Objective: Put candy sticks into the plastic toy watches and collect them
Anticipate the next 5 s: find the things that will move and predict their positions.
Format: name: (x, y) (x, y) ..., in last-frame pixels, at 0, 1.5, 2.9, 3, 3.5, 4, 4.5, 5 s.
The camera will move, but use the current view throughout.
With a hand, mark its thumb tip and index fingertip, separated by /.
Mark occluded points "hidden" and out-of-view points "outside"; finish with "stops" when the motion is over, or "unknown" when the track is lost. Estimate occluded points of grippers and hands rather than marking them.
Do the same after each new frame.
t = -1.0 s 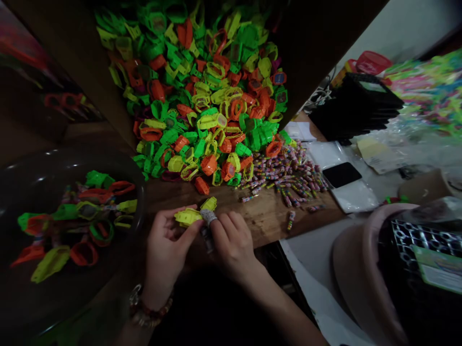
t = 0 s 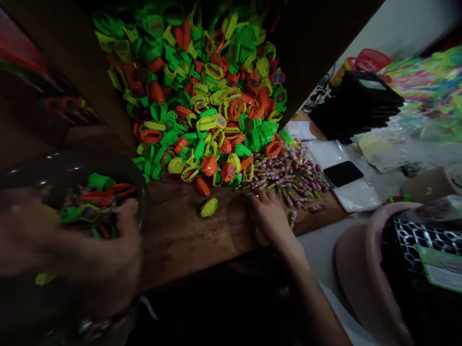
yellow toy watch: (209, 208) (209, 213) (24, 231) (5, 233) stops
orange toy watch: (202, 186) (202, 186) (202, 186) (202, 186) (223, 195) (230, 205) (225, 220) (41, 214)
wrapped candy stick: (292, 219) (292, 219) hidden hidden (245, 199) (247, 206) hidden hidden
right hand: (255, 203)/(246, 200) (238, 227)/(227, 218) (292, 217)/(295, 212) (292, 219)/(295, 216) (252, 215)/(248, 206) (251, 218)/(248, 206) (241, 226)/(239, 234) (259, 199)/(253, 189)

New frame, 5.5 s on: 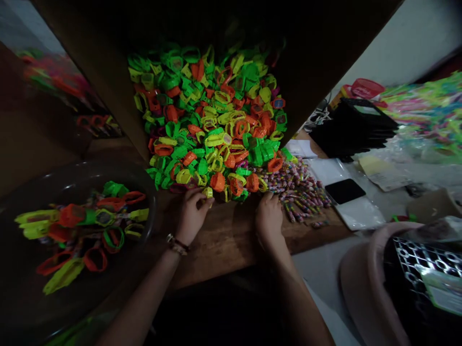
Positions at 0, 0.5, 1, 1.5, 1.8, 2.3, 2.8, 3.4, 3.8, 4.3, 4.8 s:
yellow toy watch: (208, 193) (228, 210) (226, 214) (226, 215) (223, 221) (200, 223) (156, 225) (94, 229) stops
orange toy watch: (217, 182) (217, 182) (217, 182) (217, 182) (217, 182) (217, 182) (217, 182) (216, 189) (216, 203) (220, 206) (223, 215)
wrapped candy stick: hidden (249, 211) (243, 216) (243, 217) (239, 226) hidden hidden hidden hidden hidden hidden
left hand: (213, 198)/(209, 200) (233, 215)/(229, 201) (235, 221)/(228, 204) (234, 223)/(227, 205) (231, 225)/(225, 210) (214, 225)/(204, 208) unknown
right hand: (270, 203)/(264, 201) (258, 221)/(252, 211) (251, 231)/(243, 223) (253, 236)/(242, 222) (247, 231)/(243, 233) (218, 240)/(217, 246) (258, 212)/(254, 205) (255, 218)/(243, 201) (252, 212)/(247, 200) (251, 216)/(243, 212) (248, 232)/(240, 216)

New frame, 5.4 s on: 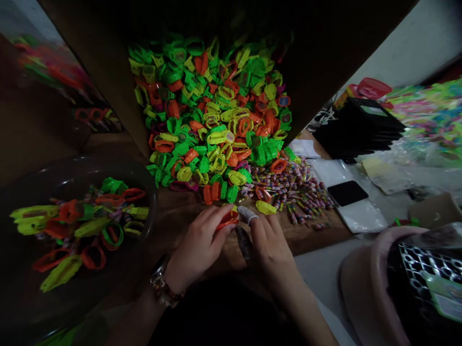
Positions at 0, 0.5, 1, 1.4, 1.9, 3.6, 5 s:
orange toy watch: (228, 220) (209, 241) (158, 218) (108, 196) (108, 196) hidden hidden
yellow toy watch: (233, 208) (233, 208) (233, 208) (228, 213) (223, 220) (195, 229) hidden
left hand: (233, 224)/(237, 206) (212, 243)/(214, 226) (142, 208)/(100, 180) (235, 213)/(230, 209) (231, 224)/(229, 209) (193, 236)/(194, 210) (230, 206)/(226, 195)
right hand: (248, 229)/(241, 228) (227, 245)/(227, 250) (255, 207)/(248, 198) (250, 204)/(246, 198) (247, 226)/(243, 213) (206, 237)/(207, 237) (297, 207)/(289, 198)

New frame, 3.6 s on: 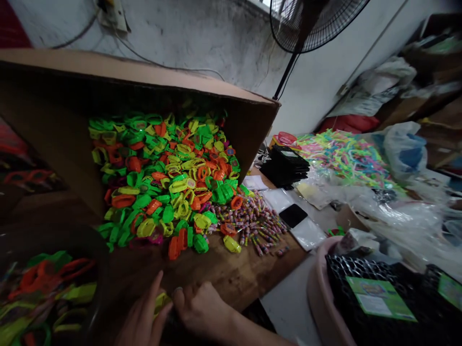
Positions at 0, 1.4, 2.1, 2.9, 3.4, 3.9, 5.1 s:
yellow toy watch: (160, 302) hidden (30, 313) stops
yellow toy watch: (232, 244) (232, 244) (222, 251) (195, 270) (175, 286) (175, 275) (111, 298)
wrapped candy stick: hidden hidden (246, 239) (210, 266) (202, 268) (194, 270) (150, 282)
left hand: (158, 312)/(159, 277) (198, 261)/(193, 249) (227, 255)/(225, 236) (202, 275)/(202, 253) (181, 286)/(179, 267) (183, 275)/(178, 258) (143, 306)/(140, 279)
right hand: (177, 307)/(178, 307) (262, 244)/(256, 235) (251, 250)/(246, 236) (223, 281)/(211, 273) (195, 290)/(194, 299) (209, 284)/(193, 276) (196, 280)/(196, 277)

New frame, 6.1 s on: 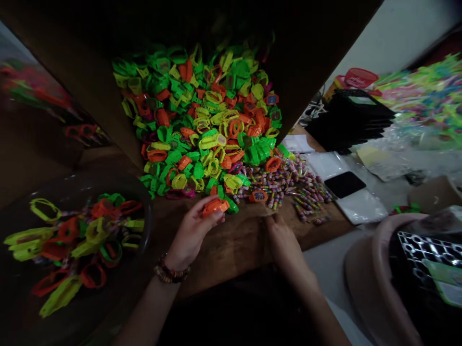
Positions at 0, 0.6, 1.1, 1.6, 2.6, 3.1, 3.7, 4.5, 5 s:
orange toy watch: (215, 207) (227, 216) (224, 224) (82, 211) (51, 222) stops
green toy watch: (232, 206) (232, 206) (232, 206) (232, 206) (235, 214) (223, 220) (222, 216) (215, 236) (84, 239)
wrapped candy stick: hidden (247, 216) (239, 224) hidden hidden hidden hidden hidden hidden
left hand: (221, 210)/(216, 195) (232, 225)/(236, 221) (227, 228)/(229, 227) (145, 216)/(122, 198) (240, 221)/(241, 219) (228, 224)/(229, 222) (227, 227)/(232, 223) (220, 242)/(221, 234) (182, 213)/(177, 201)
right hand: (272, 230)/(262, 226) (256, 231)/(248, 223) (242, 226)/(244, 235) (283, 208)/(280, 202) (268, 206)/(265, 201) (255, 222)/(251, 215) (247, 241)/(238, 225) (229, 246)/(230, 249) (239, 206)/(232, 202)

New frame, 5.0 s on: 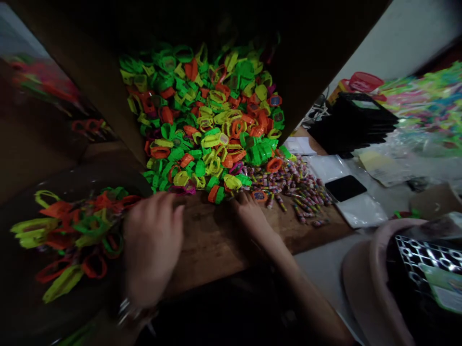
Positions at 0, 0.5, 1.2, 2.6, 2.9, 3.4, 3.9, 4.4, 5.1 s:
orange toy watch: (213, 193) (208, 199) (207, 220) (204, 237) (161, 224) (122, 190) stops
green toy watch: (220, 194) (220, 194) (220, 194) (220, 194) (220, 194) (220, 194) (221, 204) (224, 219) hidden
wrapped candy stick: hidden hidden (221, 216) (214, 240) (187, 217) hidden hidden hidden hidden
left hand: (183, 208)/(177, 197) (213, 207)/(209, 204) (212, 225)/(198, 211) (209, 234)/(212, 223) (167, 229)/(157, 209) (225, 196)/(222, 199) (224, 213)/(223, 211) (225, 225)/(228, 223) (152, 207)/(137, 189)
right hand: (238, 205)/(232, 201) (234, 213)/(224, 211) (228, 230)/(221, 220) (223, 237)/(223, 245) (226, 225)/(224, 224) (248, 201)/(242, 201) (239, 207)/(235, 206) (243, 219)/(238, 219) (288, 205)/(284, 203)

